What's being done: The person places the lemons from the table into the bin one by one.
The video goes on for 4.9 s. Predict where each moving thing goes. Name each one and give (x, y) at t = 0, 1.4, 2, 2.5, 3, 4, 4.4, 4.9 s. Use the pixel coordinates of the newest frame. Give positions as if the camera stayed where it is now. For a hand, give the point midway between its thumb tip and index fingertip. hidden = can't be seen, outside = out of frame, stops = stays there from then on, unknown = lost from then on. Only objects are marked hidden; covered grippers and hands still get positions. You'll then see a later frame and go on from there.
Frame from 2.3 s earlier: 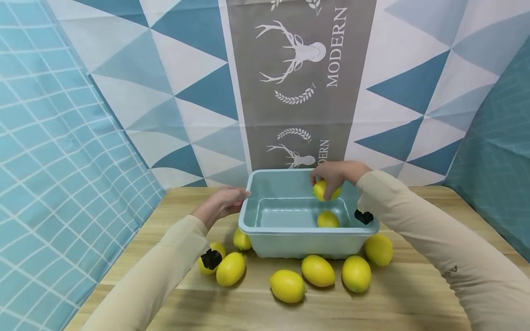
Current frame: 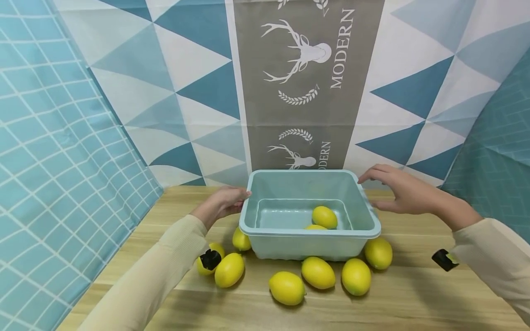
yellow lemon: (378, 253) (378, 253) (378, 253) (378, 253) (377, 254) (385, 260) (388, 261) (391, 262)
right hand: (363, 196) (386, 229) (384, 244) (381, 254) (369, 259) (374, 266) (378, 268) (382, 269)

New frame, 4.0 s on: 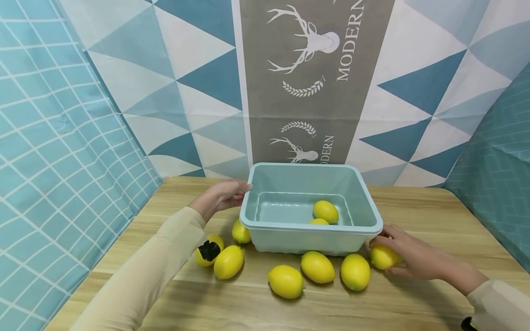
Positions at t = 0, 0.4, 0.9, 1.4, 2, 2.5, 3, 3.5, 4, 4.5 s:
yellow lemon: (386, 257) (389, 259) (392, 259) (399, 250) (401, 239) (404, 231) (402, 223) (399, 214) (399, 206) (399, 199)
right hand: (375, 263) (379, 265) (384, 266) (391, 257) (394, 246) (399, 238) (397, 231) (394, 222) (394, 214) (393, 206)

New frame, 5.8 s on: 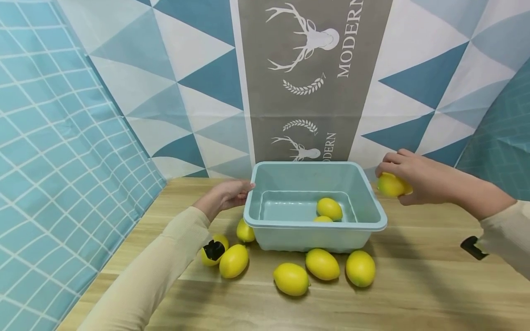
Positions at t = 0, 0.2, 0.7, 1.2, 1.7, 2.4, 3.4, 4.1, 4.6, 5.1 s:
yellow lemon: (393, 185) (390, 183) (388, 180) (382, 177) (371, 176) (354, 176) (339, 178) (314, 212) stops
right hand: (388, 192) (386, 191) (383, 188) (376, 185) (366, 182) (349, 182) (331, 182) (338, 191) (345, 200) (349, 208)

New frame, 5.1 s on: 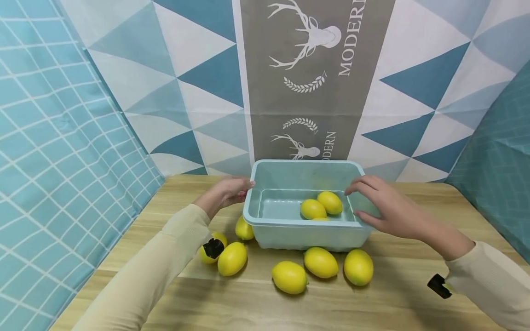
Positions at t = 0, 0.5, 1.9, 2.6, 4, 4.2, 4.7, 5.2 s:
yellow lemon: (358, 267) (358, 267) (358, 267) (359, 269) (365, 278) stops
right hand: (349, 207) (350, 215) (354, 277) (355, 275) (360, 289) stops

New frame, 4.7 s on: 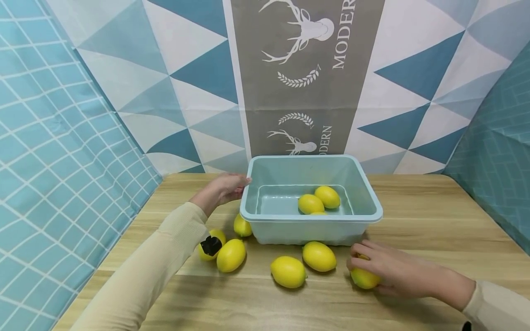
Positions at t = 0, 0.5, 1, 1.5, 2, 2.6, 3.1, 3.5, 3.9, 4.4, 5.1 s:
yellow lemon: (365, 274) (366, 274) (366, 270) (365, 262) (362, 250) (365, 243) (366, 238) (367, 226) (361, 210) (353, 194) (342, 179)
right hand: (357, 284) (358, 285) (359, 282) (358, 275) (354, 261) (358, 255) (359, 249) (360, 238) (354, 222) (345, 204) (336, 188)

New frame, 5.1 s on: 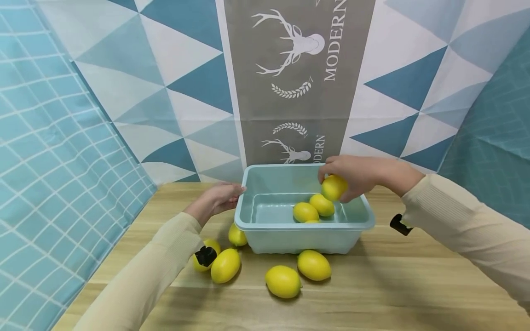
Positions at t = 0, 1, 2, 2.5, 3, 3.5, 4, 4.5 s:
yellow lemon: (335, 187) (321, 182) hidden hidden hidden hidden hidden hidden
right hand: (329, 195) (316, 188) (328, 202) (333, 208) (334, 214) (331, 227) (328, 241) (317, 258)

